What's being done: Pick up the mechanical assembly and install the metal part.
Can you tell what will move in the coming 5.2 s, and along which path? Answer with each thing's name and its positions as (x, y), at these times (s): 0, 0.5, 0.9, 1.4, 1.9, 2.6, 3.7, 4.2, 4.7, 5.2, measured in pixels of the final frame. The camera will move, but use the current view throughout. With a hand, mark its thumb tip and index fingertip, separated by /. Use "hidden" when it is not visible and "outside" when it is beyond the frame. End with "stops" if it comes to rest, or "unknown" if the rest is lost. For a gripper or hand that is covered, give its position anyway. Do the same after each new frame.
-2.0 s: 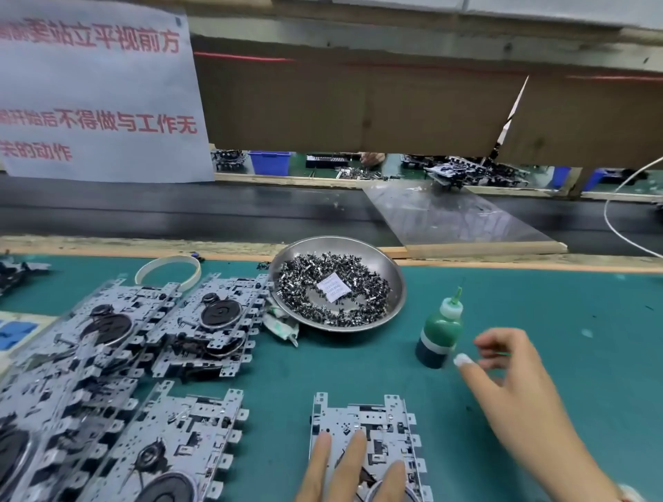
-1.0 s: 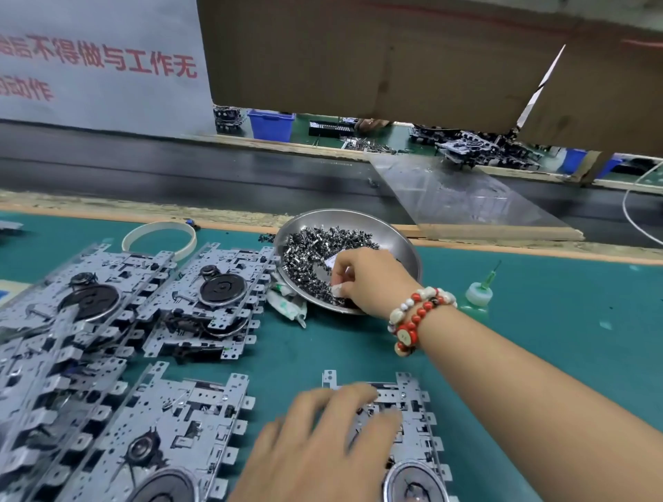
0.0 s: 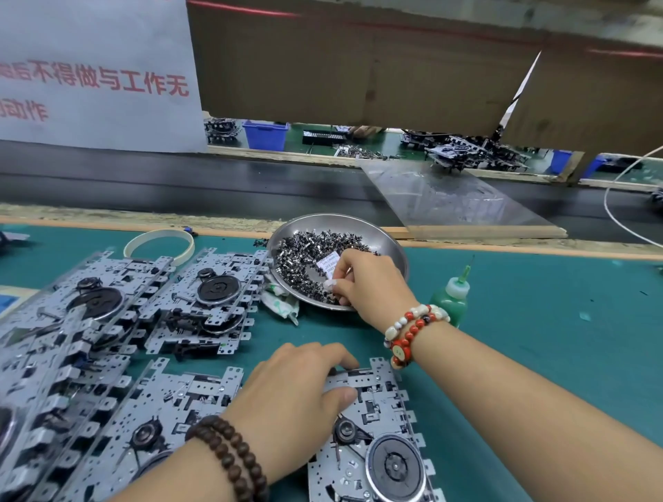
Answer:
grey mechanical assembly with black flywheel: (371, 435) (366, 428) (364, 420) (374, 409) (375, 415) (396, 441) (395, 433) (404, 438) (403, 447) (392, 438)
tiny metal part: hidden (341, 272) (388, 361) (391, 365) (391, 364) (399, 383) (397, 383) (398, 386) hidden hidden
left hand: (365, 362)/(370, 334) (361, 364)/(367, 335) (383, 350)/(389, 316) (396, 351)/(390, 352) (394, 343)/(388, 342) (387, 347)/(387, 367) (390, 359)/(388, 374) (395, 376)/(415, 357) (388, 413)/(403, 388) (384, 370)/(399, 343)
right hand: (326, 279)/(335, 283) (327, 270)/(339, 279) (384, 364)/(383, 369) (387, 377)/(385, 360) (388, 378)/(385, 365) (396, 386)/(393, 379) (391, 391)/(389, 389) (394, 386)/(396, 369) (400, 383)/(400, 368) (424, 319)/(435, 304)

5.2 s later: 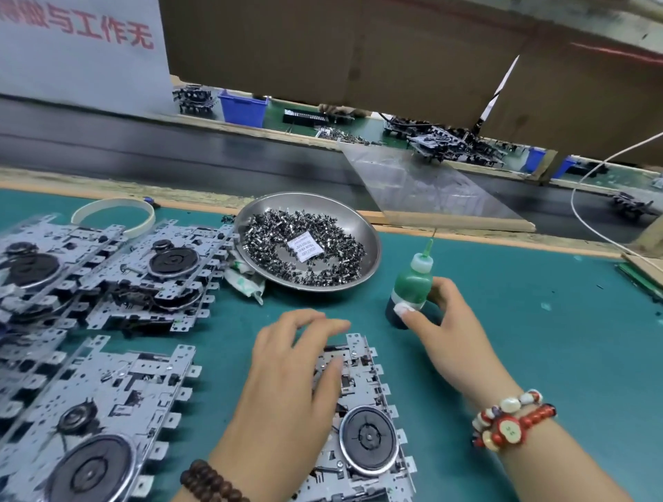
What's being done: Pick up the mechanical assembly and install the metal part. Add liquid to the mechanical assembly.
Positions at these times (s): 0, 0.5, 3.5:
grey mechanical assembly with black flywheel: (350, 419) (337, 405) hidden
green squeeze bottle with needle tip: (410, 292) (426, 290) hidden
left hand: (347, 351)/(363, 324) (337, 378)/(315, 335) unknown
right hand: (393, 303)/(404, 288) (408, 308)/(414, 295) unknown

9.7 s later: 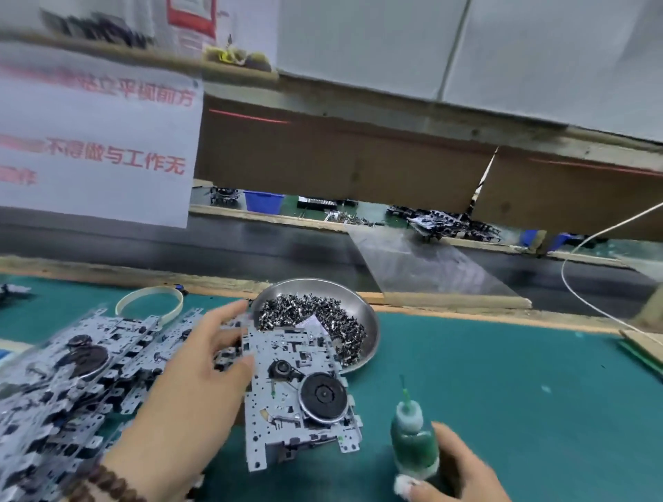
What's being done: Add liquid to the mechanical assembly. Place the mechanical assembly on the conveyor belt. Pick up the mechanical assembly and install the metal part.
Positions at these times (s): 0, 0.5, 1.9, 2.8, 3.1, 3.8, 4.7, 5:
grey mechanical assembly with black flywheel: (298, 391) (370, 311) (410, 254) stops
grey mechanical assembly with black flywheel: (186, 336) (186, 336) hidden (197, 346) (204, 350) (205, 307) (215, 311) (212, 330)
green squeeze bottle with needle tip: (414, 450) hidden hidden (410, 461) (411, 452) (433, 413) stops
left hand: (256, 340)/(260, 301) (330, 279)/(330, 241) (392, 278)/(388, 260) (227, 373)/(204, 337) (217, 344)/(212, 319) (196, 282)/(200, 269) (214, 280)/(218, 271) (217, 300)/(224, 290)
right hand: (411, 489)/(413, 451) (469, 385)/(455, 365) (415, 286)/(411, 282) outside/(391, 438) (388, 482)/(390, 441) (428, 427)/(481, 405) (184, 393)/(182, 350) (182, 393)/(185, 354)

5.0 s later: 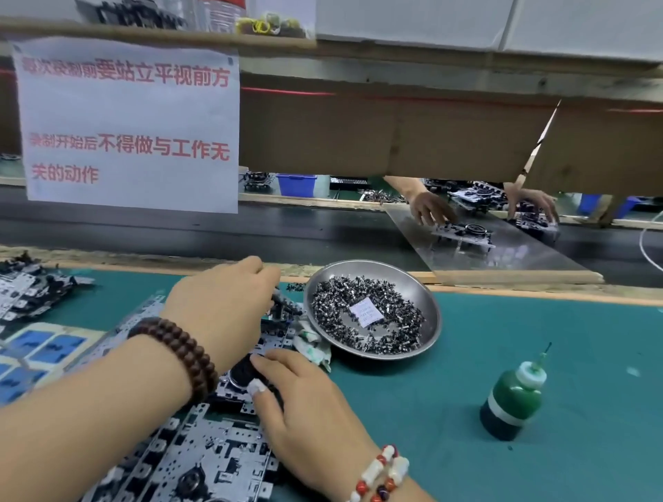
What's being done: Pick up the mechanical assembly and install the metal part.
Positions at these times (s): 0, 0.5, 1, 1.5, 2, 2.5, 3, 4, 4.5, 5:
grey mechanical assembly with black flywheel: (264, 316) (253, 335) (244, 334) (244, 280) (303, 366) (392, 498) (387, 497) outside stops
tiny metal part: hidden hidden hidden hidden hidden hidden hidden (421, 409) (435, 412) (442, 407)
left hand: (271, 285)/(277, 275) (296, 335)/(271, 291) (300, 336)/(262, 287) (293, 266)/(251, 213) (383, 332)/(325, 267) outside/(403, 444) (444, 444)/(368, 398) (416, 388)/(421, 397) (426, 383)/(428, 403) (439, 382)/(432, 393)
right hand: (247, 379)/(244, 340) (256, 381)/(247, 349) (255, 385)/(250, 343) (257, 386)/(252, 336) (365, 318)/(352, 324) (364, 329)/(371, 334) (381, 316)/(385, 327) (413, 411)/(430, 415) (428, 424)/(430, 403) (436, 413)/(429, 396)

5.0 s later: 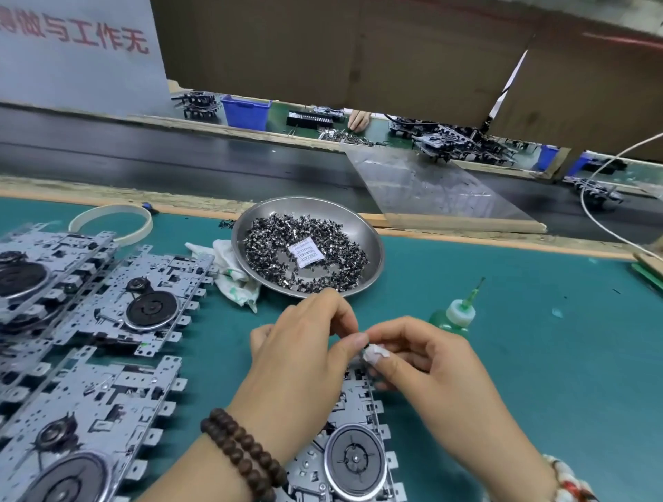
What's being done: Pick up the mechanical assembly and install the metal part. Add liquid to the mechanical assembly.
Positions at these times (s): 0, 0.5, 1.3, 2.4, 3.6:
grey mechanical assembly with black flywheel: (337, 440) (337, 440) (344, 422) (344, 425) (331, 440)
green squeeze bottle with needle tip: (448, 328) (448, 328) (448, 328) (448, 328) (435, 336)
tiny metal part: (366, 345) (360, 348) (354, 367) (354, 369) hidden
left hand: (366, 320)/(355, 331) (355, 327)/(352, 347) (355, 341)/(346, 362) (351, 346)/(347, 362) (304, 339)/(298, 308)
right hand: (360, 352)/(352, 334) (354, 359)/(353, 345) (350, 373)/(349, 362) (349, 378)/(349, 368) (408, 352)/(415, 332)

